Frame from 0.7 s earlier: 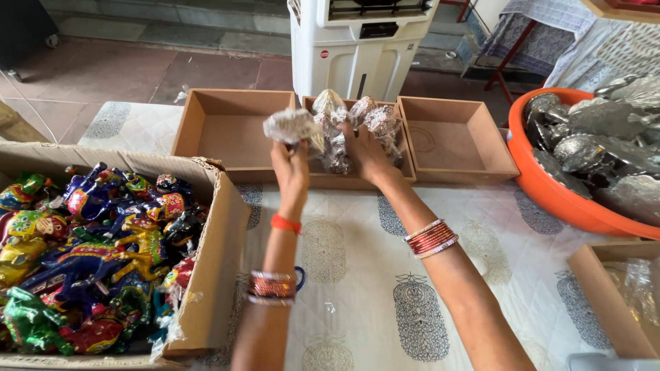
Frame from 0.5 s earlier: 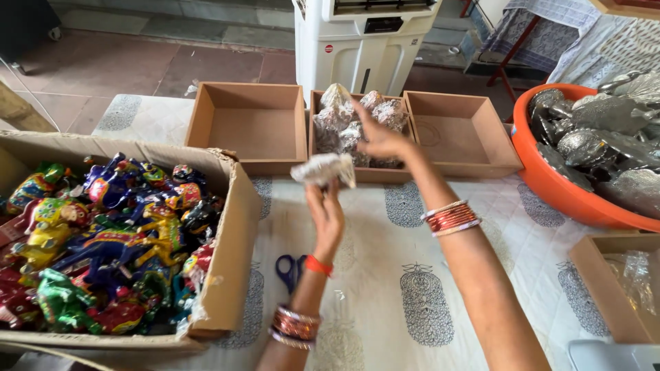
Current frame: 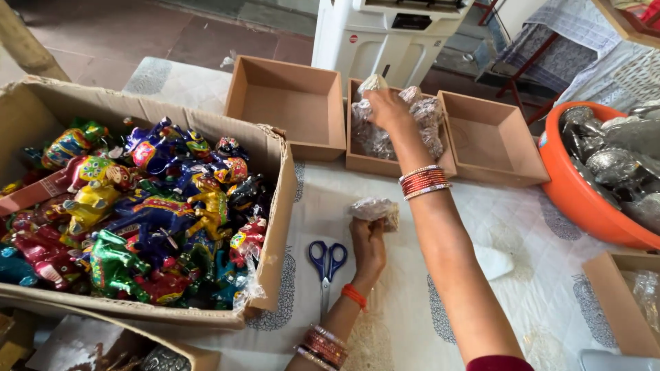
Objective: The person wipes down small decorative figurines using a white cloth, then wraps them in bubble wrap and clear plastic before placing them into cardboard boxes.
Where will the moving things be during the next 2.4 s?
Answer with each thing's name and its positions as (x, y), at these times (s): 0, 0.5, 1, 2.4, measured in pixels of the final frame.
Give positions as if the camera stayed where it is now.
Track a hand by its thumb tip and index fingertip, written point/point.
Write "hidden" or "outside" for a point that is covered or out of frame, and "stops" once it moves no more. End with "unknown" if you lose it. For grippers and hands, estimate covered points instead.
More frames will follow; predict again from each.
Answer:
right hand: (375, 120)/(365, 94) (377, 105)/(372, 92) (379, 134)/(380, 98) (391, 118)/(379, 102)

